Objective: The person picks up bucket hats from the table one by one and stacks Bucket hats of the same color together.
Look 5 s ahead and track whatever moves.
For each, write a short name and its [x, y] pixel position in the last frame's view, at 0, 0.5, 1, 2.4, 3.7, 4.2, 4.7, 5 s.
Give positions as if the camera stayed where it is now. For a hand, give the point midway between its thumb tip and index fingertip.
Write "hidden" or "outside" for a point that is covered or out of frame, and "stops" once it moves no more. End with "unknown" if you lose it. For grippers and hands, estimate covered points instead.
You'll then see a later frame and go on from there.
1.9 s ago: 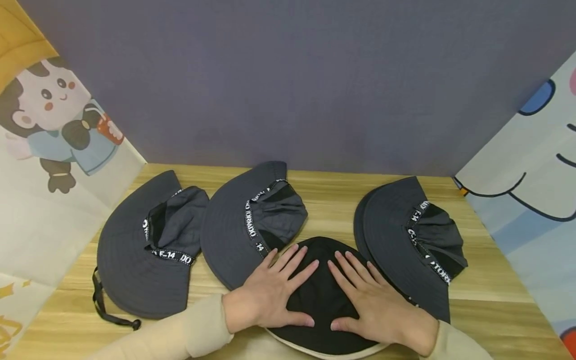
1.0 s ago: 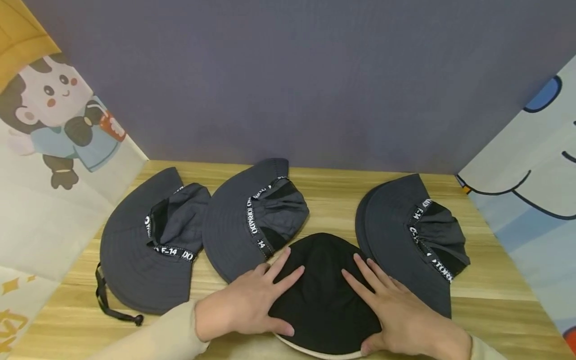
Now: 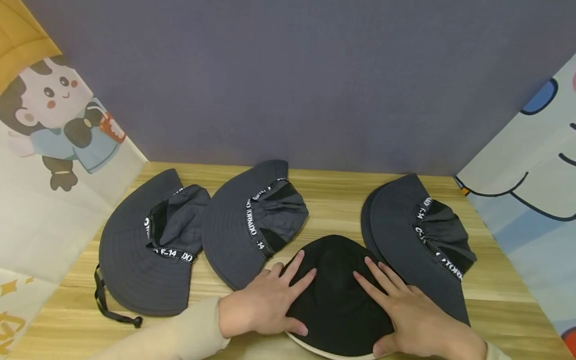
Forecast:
black bucket hats with cream trim: [338, 295] [349, 294] [351, 293] [360, 294] stops
gray bucket hat with lettered band: [418, 239] [418, 239] [418, 239] [423, 240] [422, 236] [431, 230] [444, 233] [430, 231]
left hand: [317, 304] [328, 301] [330, 299] [329, 299] [329, 299] [328, 298] [325, 275] [321, 253]
right hand: [363, 312] [373, 309] [375, 308] [466, 256] [445, 262] [460, 244] [476, 234] [461, 234]

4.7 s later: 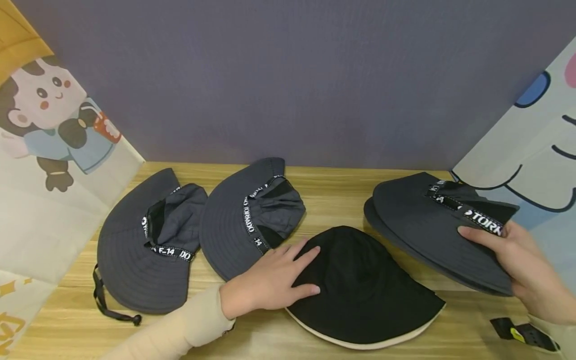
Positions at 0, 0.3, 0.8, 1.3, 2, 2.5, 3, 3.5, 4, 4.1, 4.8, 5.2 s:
black bucket hats with cream trim: [358, 287] [358, 287] [358, 287] [358, 287] [358, 287] [358, 287] [358, 287] [358, 287] [358, 287] [358, 287] [373, 255] [384, 259]
gray bucket hat with lettered band: [438, 225] [423, 222] [384, 245] [352, 260] [338, 281] [319, 289] [314, 291] [306, 294] [305, 293] [305, 293] [305, 293] [301, 293]
left hand: [322, 270] [318, 248] [300, 204] [264, 184] [245, 233] [266, 252] [259, 259] [255, 266] stops
right hand: [472, 225] [457, 227] [425, 253] [411, 280] [402, 281] [378, 286] [375, 280] [374, 270] [387, 248] [386, 252] [384, 264] [403, 250]

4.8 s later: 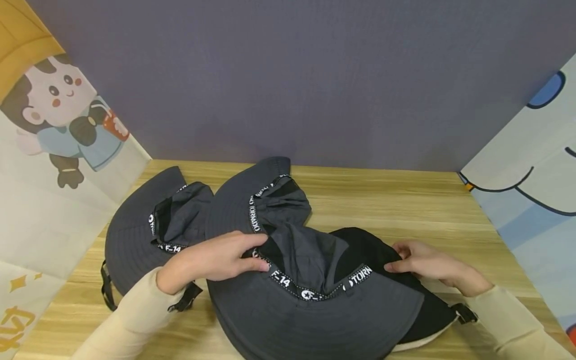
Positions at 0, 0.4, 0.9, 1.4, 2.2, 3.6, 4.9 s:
black bucket hats with cream trim: [380, 256] [390, 260] [405, 243] [422, 222] [425, 218] stops
gray bucket hat with lettered band: [312, 293] [308, 293] [302, 294] [304, 295] [311, 295] [349, 304] [355, 305]
left hand: [264, 264] [267, 265] [266, 267] [271, 264] [275, 267] [288, 281] [325, 318]
right hand: [391, 265] [410, 252] [446, 240] [469, 235] [387, 250] [398, 289] [393, 317]

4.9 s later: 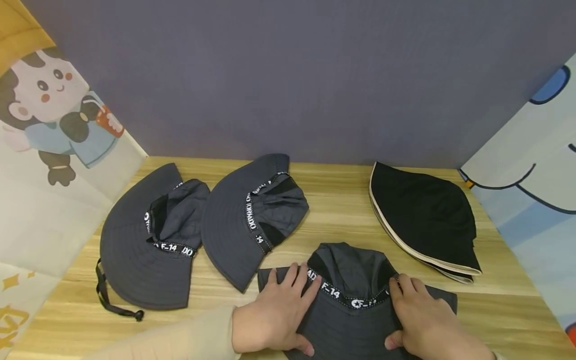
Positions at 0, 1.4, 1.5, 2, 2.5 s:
left hand: [322, 318] [302, 253] [291, 243] [268, 239] unknown
right hand: [391, 317] [387, 305] unknown

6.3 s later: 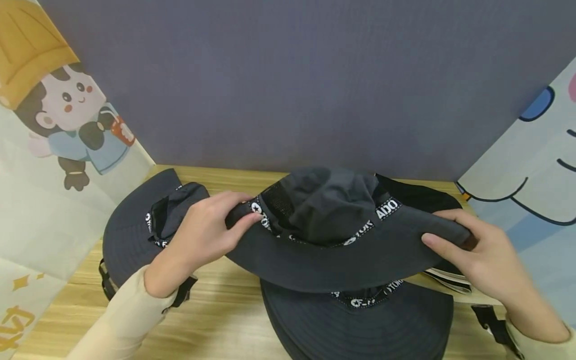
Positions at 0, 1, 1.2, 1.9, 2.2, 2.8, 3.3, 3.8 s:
gray bucket hat with lettered band: [356, 318] hidden hidden hidden hidden [310, 346] [307, 331] [301, 330]
gray bucket hat with lettered band: [335, 232] [352, 297] [356, 299] [355, 300] [343, 297] [309, 277] [305, 266] [307, 265]
left hand: [260, 211] [301, 264] [304, 269] [303, 276] [294, 274] [263, 250] [260, 241] [271, 254]
right hand: [430, 231] [439, 297] [440, 301] [428, 298] [416, 292] [374, 267] [369, 255] [362, 257]

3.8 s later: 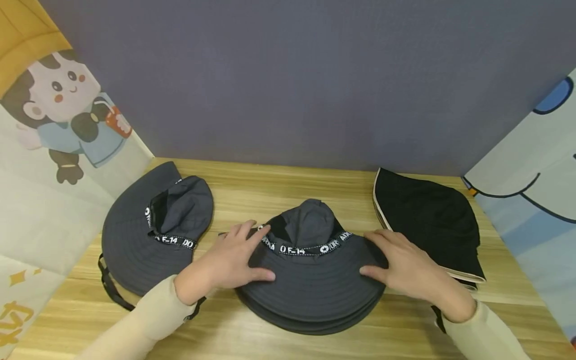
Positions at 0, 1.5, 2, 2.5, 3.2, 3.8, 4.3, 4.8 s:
gray bucket hat with lettered band and chin cord: [156, 226] [154, 215] [159, 212] [170, 199] [209, 172] [261, 170] [301, 179] [321, 200]
left hand: [273, 251] [191, 240] [174, 245] [164, 228] [170, 199] [195, 200] [214, 210] [235, 205]

